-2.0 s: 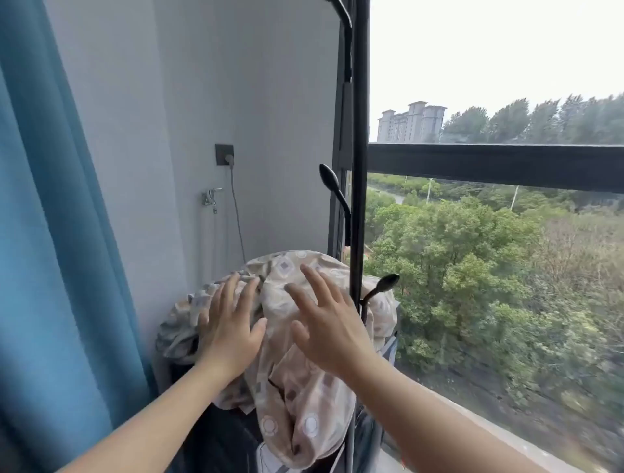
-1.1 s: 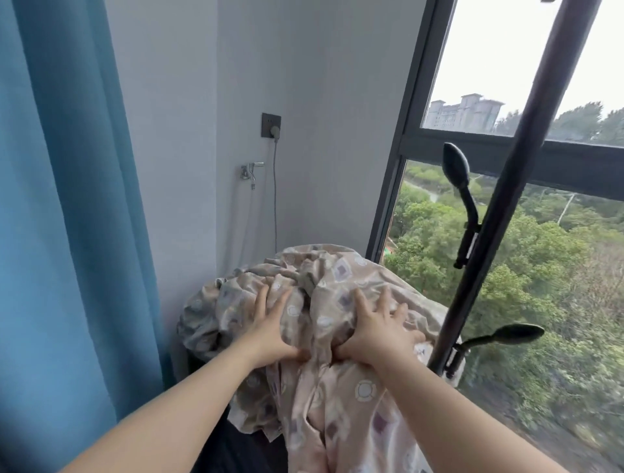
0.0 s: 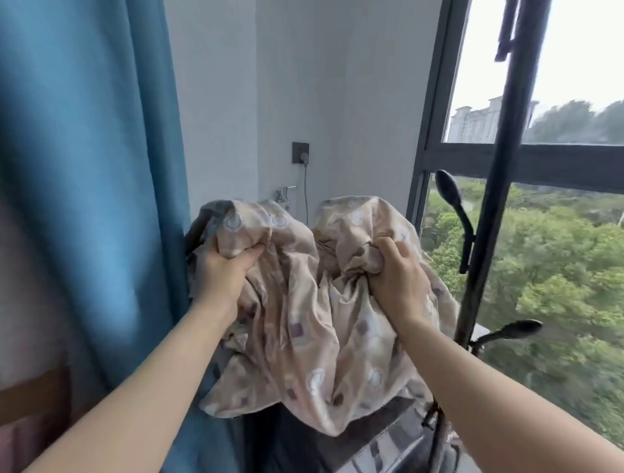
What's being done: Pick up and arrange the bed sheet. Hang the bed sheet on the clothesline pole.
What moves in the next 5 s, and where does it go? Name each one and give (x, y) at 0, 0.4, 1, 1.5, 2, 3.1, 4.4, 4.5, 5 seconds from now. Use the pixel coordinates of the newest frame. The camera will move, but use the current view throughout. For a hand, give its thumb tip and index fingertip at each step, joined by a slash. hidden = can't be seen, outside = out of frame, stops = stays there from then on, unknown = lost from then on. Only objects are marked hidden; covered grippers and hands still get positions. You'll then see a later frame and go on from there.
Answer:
beige patterned bed sheet: (317, 307) (308, 297) (308, 370) (317, 371) (320, 373) (256, 309) hidden hidden hidden
left hand: (266, 241)/(250, 226) (276, 261)/(232, 203) (276, 305)/(253, 294) (309, 351)/(256, 298) (299, 360)/(283, 343) (183, 227)/(176, 218) unknown
right hand: (374, 258)/(375, 245) (339, 197)/(334, 178) (293, 342)/(272, 323) (328, 329)/(366, 299) (350, 367)/(389, 346) (299, 236)/(322, 255) unknown

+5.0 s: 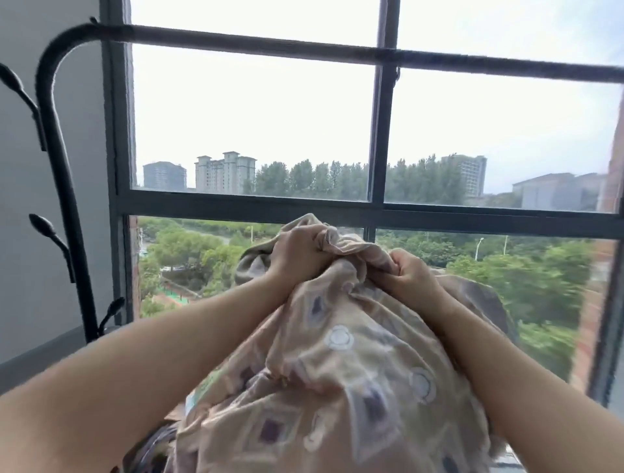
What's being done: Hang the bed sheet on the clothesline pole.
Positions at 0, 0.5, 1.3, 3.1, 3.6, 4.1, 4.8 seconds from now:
beige patterned bed sheet: (336, 361) (374, 344) (367, 285) (422, 223) (414, 243) (414, 256) (422, 280)
left hand: (348, 249)/(335, 255) (372, 219)/(377, 223) (400, 147)/(401, 146) (348, 117)/(343, 117) (360, 150)/(357, 152) (372, 195)/(371, 194) (390, 231)/(390, 227)
right hand: (360, 267)/(380, 275) (406, 237)/(415, 246) (382, 238)/(386, 235) (514, 121)/(517, 136) (506, 121)/(516, 141) (522, 135)/(511, 137) (473, 156)/(464, 164)

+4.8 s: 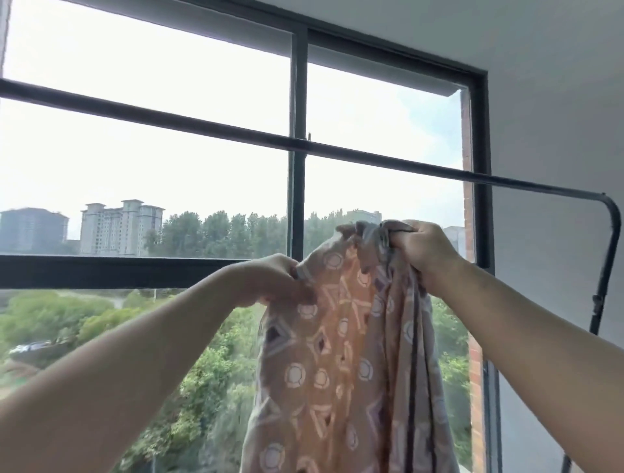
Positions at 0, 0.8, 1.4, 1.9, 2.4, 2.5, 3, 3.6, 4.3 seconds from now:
beige patterned bed sheet: (349, 356) (320, 348) (351, 380) (330, 413) (323, 385) (315, 372) (318, 374) (318, 357) (324, 376)
left hand: (314, 306)/(314, 301) (303, 230)/(300, 241) (318, 337)/(326, 320) (304, 349)/(305, 325) (267, 294)/(265, 283) (252, 262)/(247, 254) (269, 247)/(262, 259) (293, 244)/(294, 253) (285, 282)/(276, 283)
right hand: (380, 233)/(373, 239) (345, 264)/(342, 256) (347, 278)/(353, 274) (364, 286)/(375, 274) (392, 275)/(402, 268) (380, 275)/(401, 263) (390, 271)/(406, 263) (339, 262)/(343, 251) (365, 264)/(372, 269)

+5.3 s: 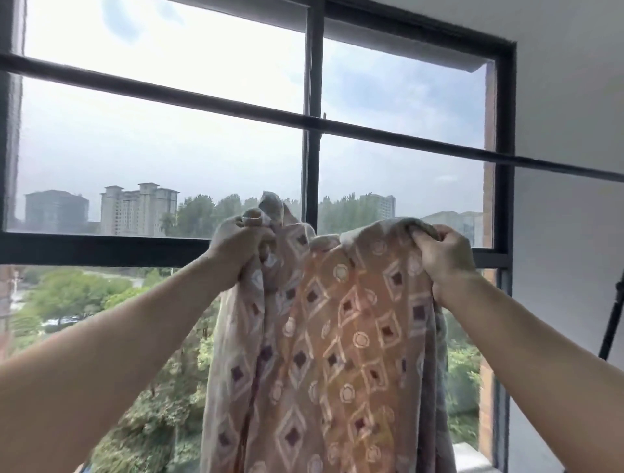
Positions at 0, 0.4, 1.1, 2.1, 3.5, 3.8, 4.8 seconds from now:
beige patterned bed sheet: (330, 346) (338, 365) (303, 364) (312, 322) (269, 325) (268, 317) (284, 325)
left hand: (271, 240)/(272, 234) (342, 286)/(349, 262) (297, 230)/(293, 216) (233, 215)/(219, 200) (266, 215)/(266, 214) (244, 203)/(247, 205) (289, 239)/(294, 227)
right hand: (401, 224)/(404, 235) (336, 252)/(333, 249) (347, 347)/(353, 352) (434, 175)/(423, 182) (314, 312)/(308, 308) (342, 283)/(338, 290) (289, 197)/(295, 202)

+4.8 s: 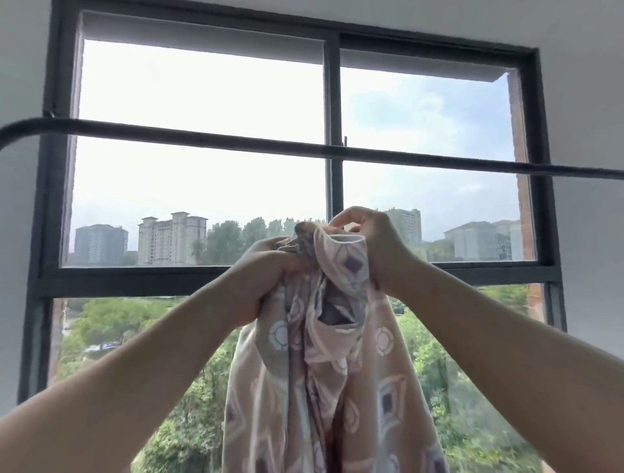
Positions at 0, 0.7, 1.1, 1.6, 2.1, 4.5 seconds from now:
beige patterned bed sheet: (327, 361) (317, 379) (325, 378) (306, 382) (341, 372) (369, 365)
left hand: (327, 271)/(330, 258) (270, 274)/(265, 270) (333, 313)/(341, 295) (275, 281)/(275, 273) (265, 298)/(270, 292) (362, 224)/(360, 221)
right hand: (324, 227)/(330, 232) (367, 278)/(363, 279) (313, 257)/(308, 251) (396, 403)/(392, 400) (407, 278)/(406, 286) (350, 255)/(354, 271)

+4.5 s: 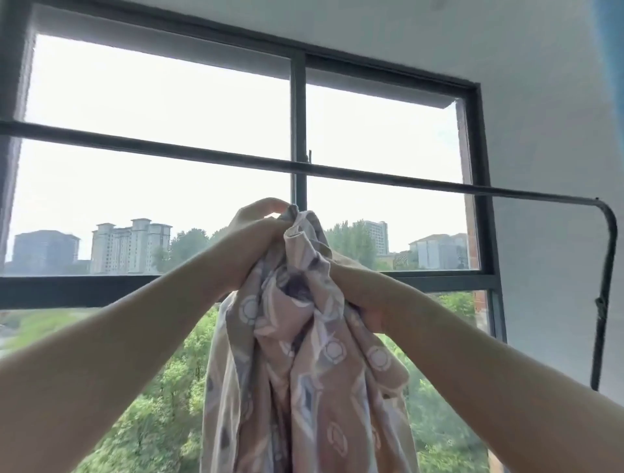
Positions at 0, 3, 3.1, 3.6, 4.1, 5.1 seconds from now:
beige patterned bed sheet: (304, 356) (315, 337) (303, 327) (276, 287) (307, 293) (297, 278)
left hand: (305, 231)/(303, 229) (320, 287)/(320, 270) (280, 252)/(278, 240) (282, 182)/(273, 167) (298, 250)/(272, 183) (244, 152)/(231, 131)
right hand: (288, 258)/(293, 273) (334, 222)/(329, 239) (355, 209)/(347, 232) (283, 218)/(311, 194) (294, 231)/(319, 189) (290, 211)/(314, 171)

